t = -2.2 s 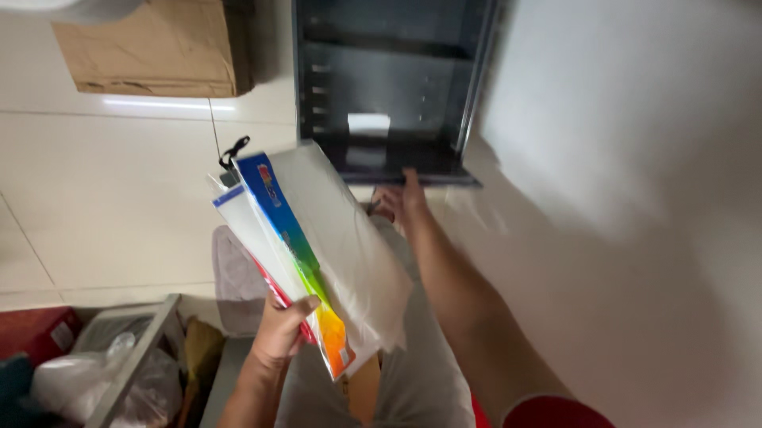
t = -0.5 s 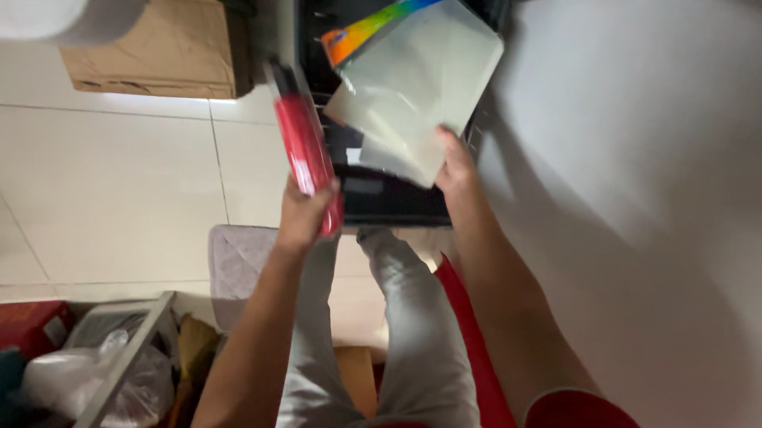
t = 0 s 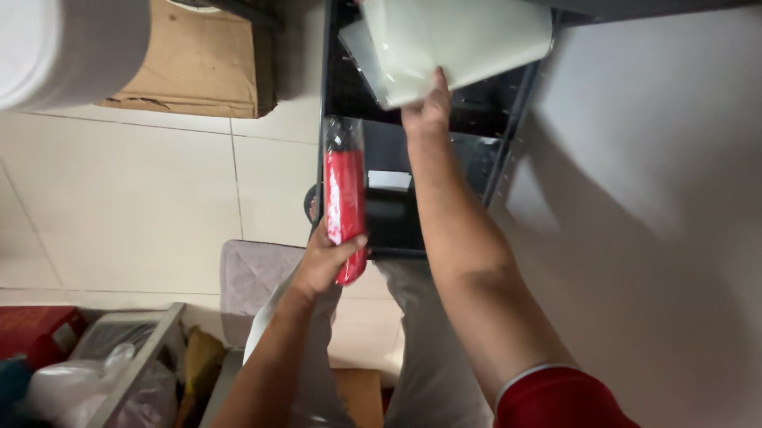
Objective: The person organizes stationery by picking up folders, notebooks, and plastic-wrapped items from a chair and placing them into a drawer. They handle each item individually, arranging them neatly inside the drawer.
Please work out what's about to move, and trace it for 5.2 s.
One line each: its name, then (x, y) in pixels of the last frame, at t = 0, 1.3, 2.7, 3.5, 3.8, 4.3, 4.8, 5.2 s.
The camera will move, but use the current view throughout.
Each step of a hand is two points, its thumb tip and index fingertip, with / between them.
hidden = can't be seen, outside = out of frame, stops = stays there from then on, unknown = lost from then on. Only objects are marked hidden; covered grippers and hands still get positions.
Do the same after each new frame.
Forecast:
clear plastic sleeve packs with rainbow strip: (450, 42) (417, 42) (417, 42) (417, 42) (417, 42) (417, 42) (417, 42) hidden
red folded umbrella in plastic wrap: (344, 202) (380, 95) (340, 44) (340, 44) (340, 44) hidden hidden hidden
left hand: (362, 239)/(354, 214) (379, 199)/(356, 153) (360, 235)/(360, 220) outside outside outside outside outside
right hand: (437, 70)/(434, 64) (380, 131)/(387, 118) (372, 204)/(371, 187) outside outside outside outside outside

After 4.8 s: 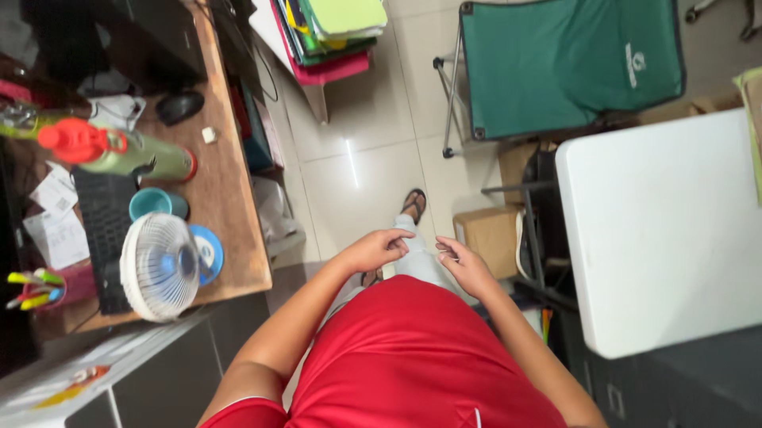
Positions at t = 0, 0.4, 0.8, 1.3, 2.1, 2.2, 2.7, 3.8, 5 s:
silver and white foil food pouches: hidden outside outside outside outside outside outside outside (394, 27)
left hand: (401, 252)/(411, 236) (401, 151)/(404, 141) (383, 67)/(386, 58) outside outside outside outside outside outside
right hand: (442, 256)/(440, 238) (441, 150)/(435, 136) (395, 53)/(386, 43) outside outside outside outside outside outside

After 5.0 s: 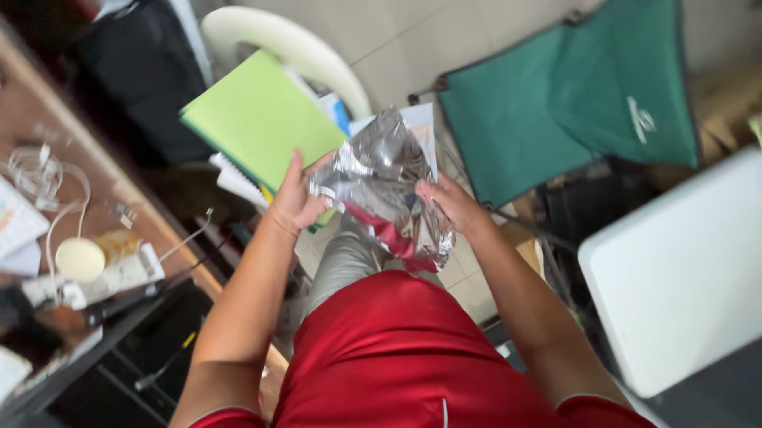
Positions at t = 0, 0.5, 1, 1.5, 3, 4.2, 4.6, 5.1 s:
silver and white foil food pouches: (387, 190) (531, 281) (659, 424) outside outside outside (586, 393) (578, 340)
left hand: (311, 155)/(350, 156) (502, 269)/(503, 256) (606, 425)/(630, 400) outside outside (568, 421)/(554, 406) (520, 405)/(519, 390) (540, 381)/(541, 374)
right hand: (422, 183)/(416, 177) (532, 275)/(524, 272) (587, 390)/(591, 359) outside outside (562, 426)/(551, 412) (572, 390)/(561, 376) (568, 336)/(558, 329)

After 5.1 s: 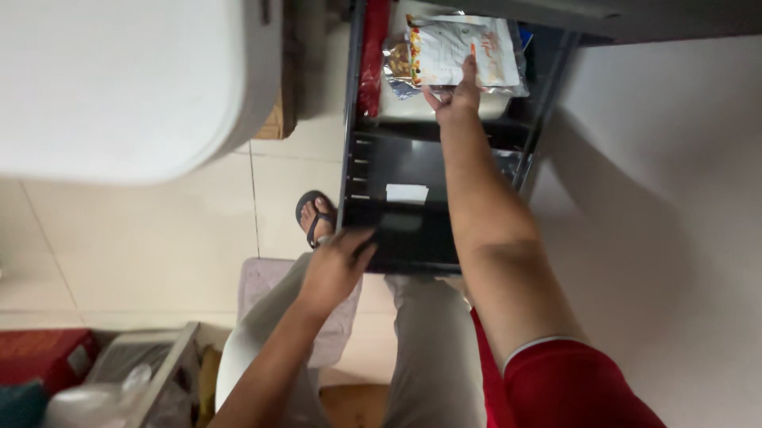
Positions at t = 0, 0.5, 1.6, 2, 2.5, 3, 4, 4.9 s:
left hand: (368, 252)/(366, 235) (435, 193)/(431, 175) outside outside outside unknown
right hand: (472, 58)/(457, 64) (458, 54)/(454, 54) outside outside outside outside unknown

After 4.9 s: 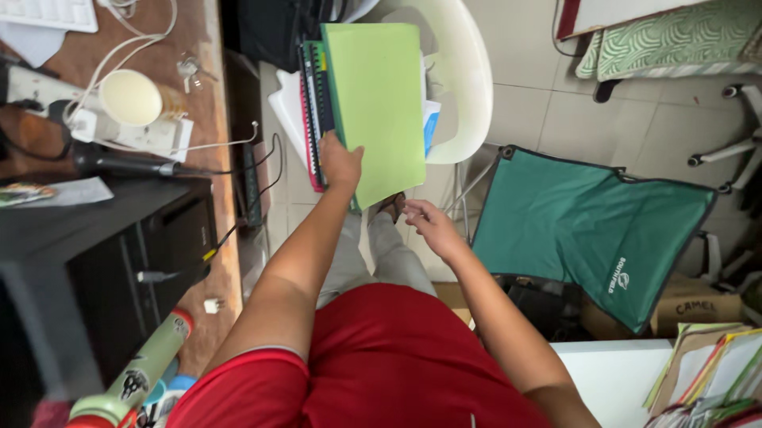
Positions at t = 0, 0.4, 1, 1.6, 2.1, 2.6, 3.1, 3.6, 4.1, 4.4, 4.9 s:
light green folder with papers: (376, 112) (381, 106) (384, 108) (349, 165) (352, 164) (383, 153) (411, 170) (422, 158) (433, 196) (433, 213) (457, 241)
left hand: (363, 147)/(332, 127) (366, 146)/(343, 115) (376, 141)/(371, 129) (318, 200)/(329, 184) (328, 151)/(342, 142) (360, 152)/(365, 137) (366, 145)/(391, 142) (398, 168)/(395, 142) (406, 199)/(394, 149) (408, 194)/(403, 172) (439, 235)/(445, 230)
right hand: (412, 215)/(407, 202) (414, 206)/(410, 196) (391, 183)/(397, 162) (433, 152)/(404, 156) (401, 214)/(398, 180) (435, 197)/(445, 162) (448, 224)/(455, 201) (478, 189)/(503, 165) (455, 226)/(446, 220) (454, 248)/(448, 237) (488, 315)/(465, 292)

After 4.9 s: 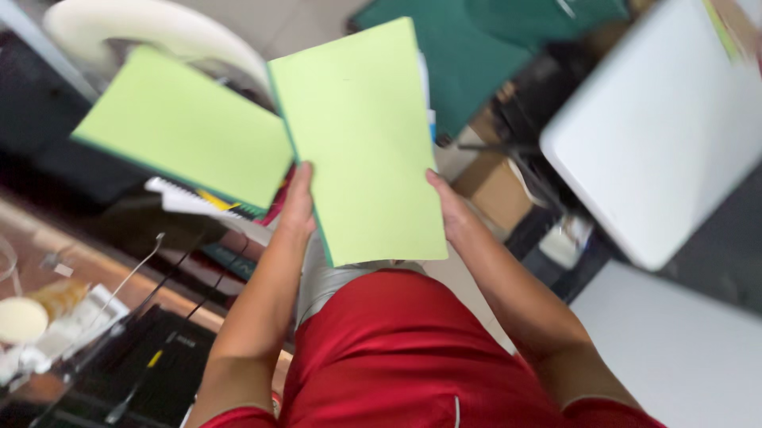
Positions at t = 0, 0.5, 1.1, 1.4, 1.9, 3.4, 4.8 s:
light green folder with papers: (363, 145) (498, 242) (593, 321) (579, 357) (589, 397) (584, 292) (558, 242)
left hand: (312, 163)/(326, 152) (458, 266)/(456, 246) (577, 304)/(568, 295) (558, 336)/(549, 316) (571, 385)/(560, 363) (546, 331)/(539, 324) (544, 289)/(540, 279)
right hand: (427, 170)/(398, 174) (534, 311)/(520, 285) (590, 371)/(569, 354) (575, 392)/(558, 377) (594, 427)/(573, 413) (593, 306)/(580, 300) (551, 253)/(546, 249)

